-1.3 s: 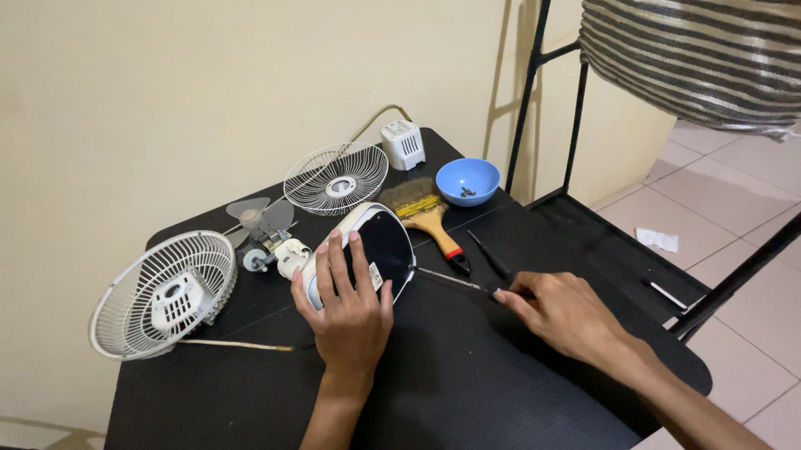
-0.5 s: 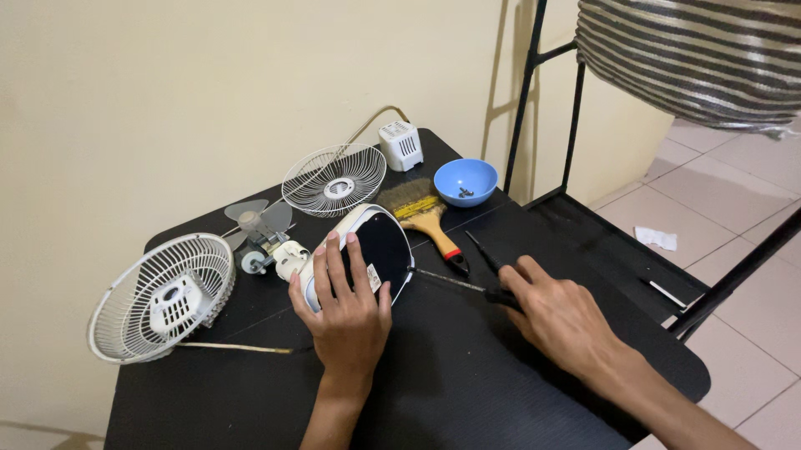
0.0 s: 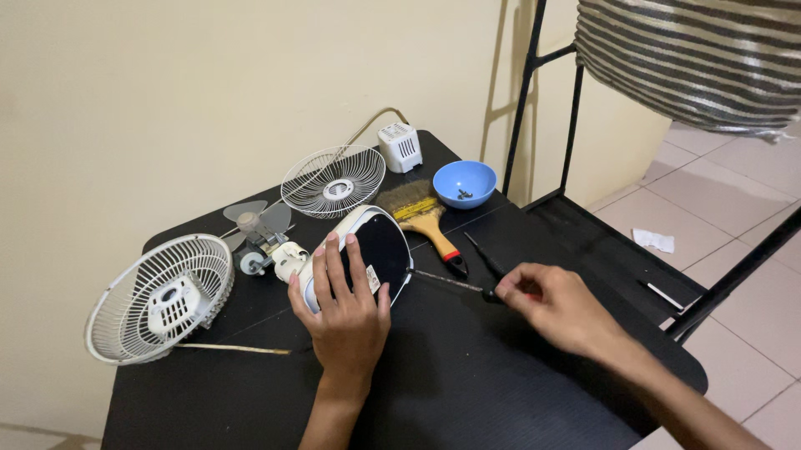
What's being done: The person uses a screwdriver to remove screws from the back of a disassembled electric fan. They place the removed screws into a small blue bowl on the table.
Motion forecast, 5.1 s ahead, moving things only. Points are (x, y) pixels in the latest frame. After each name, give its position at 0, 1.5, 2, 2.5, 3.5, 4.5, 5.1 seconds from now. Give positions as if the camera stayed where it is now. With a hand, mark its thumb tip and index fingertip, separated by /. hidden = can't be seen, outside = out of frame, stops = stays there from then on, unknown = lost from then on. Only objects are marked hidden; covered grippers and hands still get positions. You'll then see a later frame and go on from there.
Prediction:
right hand: (501, 292)/(504, 295) (501, 303)/(505, 277) (496, 279)/(499, 294) (508, 279)/(511, 326) (500, 312)/(502, 285) (512, 273)/(527, 308) (497, 302)/(511, 286)

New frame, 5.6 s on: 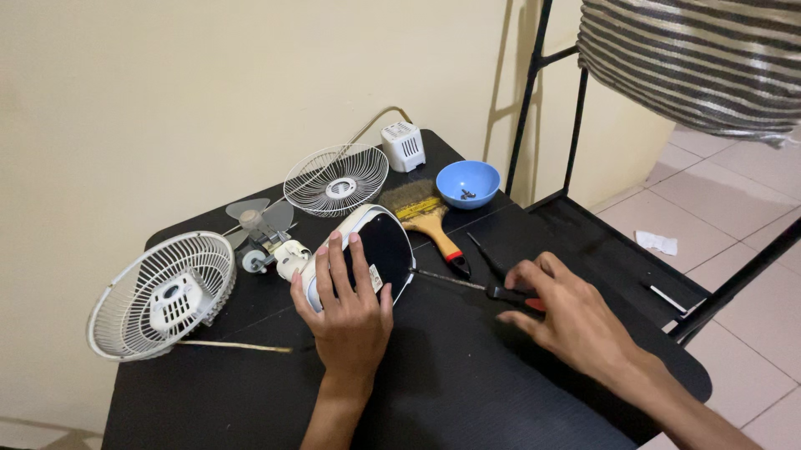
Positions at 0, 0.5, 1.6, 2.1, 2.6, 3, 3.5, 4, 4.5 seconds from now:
right hand: (498, 319)/(509, 281) (514, 282)/(547, 330) (510, 285)/(514, 281) (521, 267)/(525, 297) (507, 306)/(512, 287) (494, 320)/(515, 289) (507, 297)/(526, 309) (506, 318)/(519, 295) (505, 303)/(529, 315)

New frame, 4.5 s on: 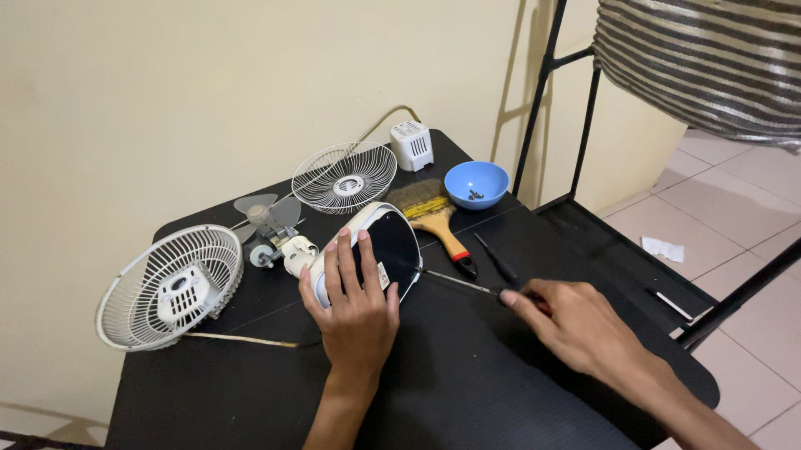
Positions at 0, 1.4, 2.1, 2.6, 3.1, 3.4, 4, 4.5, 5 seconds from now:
black and red screwdriver: (497, 294) (499, 299) (501, 297) (499, 299) (505, 302) (509, 304) stops
white fan base with black bottom: (367, 256) (367, 256) (368, 255) (368, 256) (368, 255) (368, 255) (359, 270) stops
left hand: (394, 284)/(363, 236) (395, 285)/(364, 236) (394, 284)/(365, 235) (397, 286)/(366, 237) (396, 289)/(366, 237) (397, 286)/(367, 236) (422, 280)/(420, 252) (423, 265)/(420, 255) (421, 263)/(418, 262)
right hand: (513, 303)/(536, 316) (514, 299)/(530, 315) (506, 319)/(519, 289) (512, 309)/(520, 301) (511, 323)/(516, 295) (515, 324)/(520, 297) (520, 320)/(523, 294) stops

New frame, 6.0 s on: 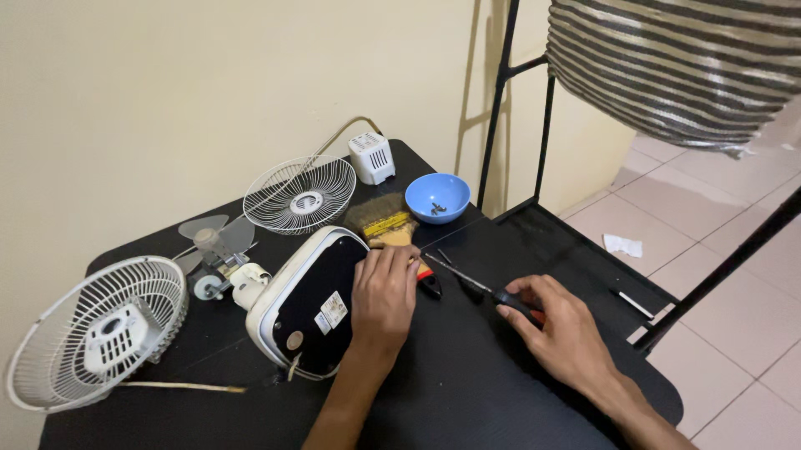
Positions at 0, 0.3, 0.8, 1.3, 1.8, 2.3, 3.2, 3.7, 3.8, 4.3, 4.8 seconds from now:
black and red screwdriver: (496, 295) (514, 280) (514, 278) (515, 281) (515, 282) (510, 296) (443, 326) (433, 332) (430, 334) (415, 352) (398, 357)
small dark screw: (414, 259) (425, 235) hidden hidden hidden hidden hidden hidden hidden hidden hidden
left hand: (419, 262)/(415, 251) (433, 237)/(427, 230) (434, 202)/(435, 195) (437, 206)/(436, 195) (441, 224)/(437, 206) (421, 276)/(408, 234) (274, 356)/(223, 323) (300, 356)/(240, 310) (295, 352)/(230, 308) (299, 349)/(228, 313) (297, 350)/(226, 314)
right hand: (505, 312)/(513, 293) (520, 291)/(528, 276) (520, 290)/(528, 277) (518, 293)/(527, 282) (521, 296)/(531, 282) (523, 311)/(524, 292) (455, 340)/(454, 325) (443, 347)/(445, 330) (440, 348)/(443, 329) (426, 366)/(431, 345) (409, 374)/(409, 345)

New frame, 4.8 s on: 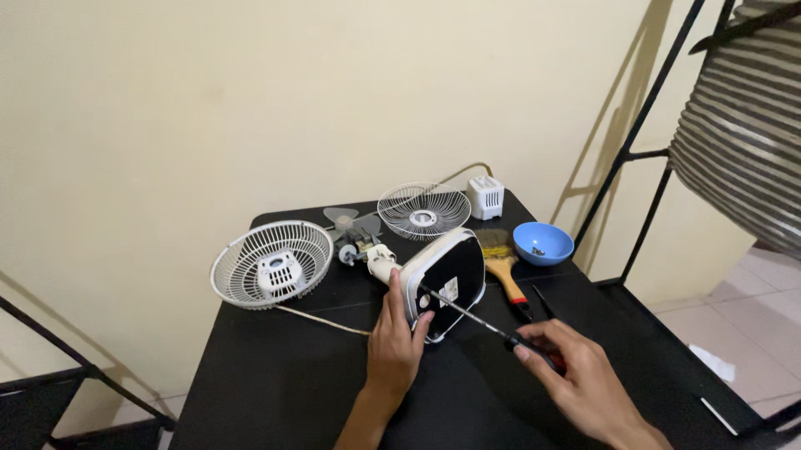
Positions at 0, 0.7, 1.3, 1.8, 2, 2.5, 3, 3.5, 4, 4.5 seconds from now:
black and red screwdriver: (511, 339) (502, 328) (508, 316) (508, 311) (509, 311) (508, 311) (508, 316) stops
right hand: (521, 351)/(519, 334) (509, 336)/(527, 334) (510, 318)/(529, 329) (511, 311)/(535, 331) (509, 314)/(529, 319) (509, 328)/(527, 303) (529, 312)/(535, 331) (519, 321)/(525, 307) (517, 341)/(530, 313) (517, 313)/(532, 334)

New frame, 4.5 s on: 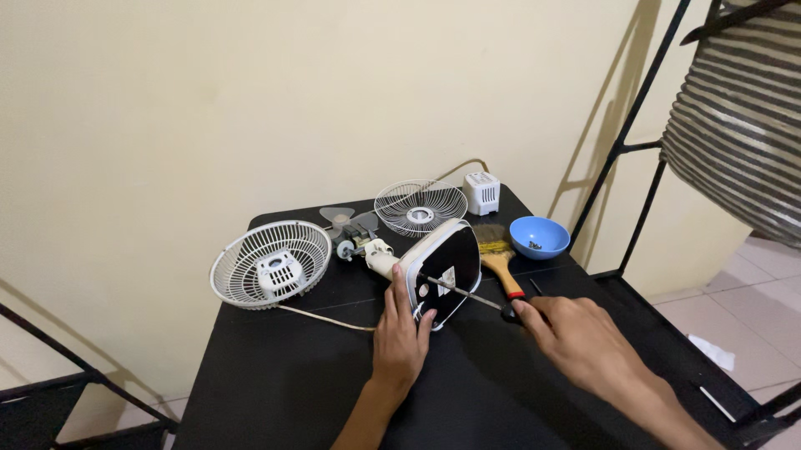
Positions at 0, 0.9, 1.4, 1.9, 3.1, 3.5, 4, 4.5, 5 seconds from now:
right hand: (512, 303)/(528, 324) (520, 313)/(530, 316) (518, 338)/(525, 307) (529, 295)/(526, 291) (511, 333)/(520, 293) (523, 317)/(532, 313) (509, 338)/(531, 297) (523, 328)/(537, 312) (519, 340)/(532, 301)

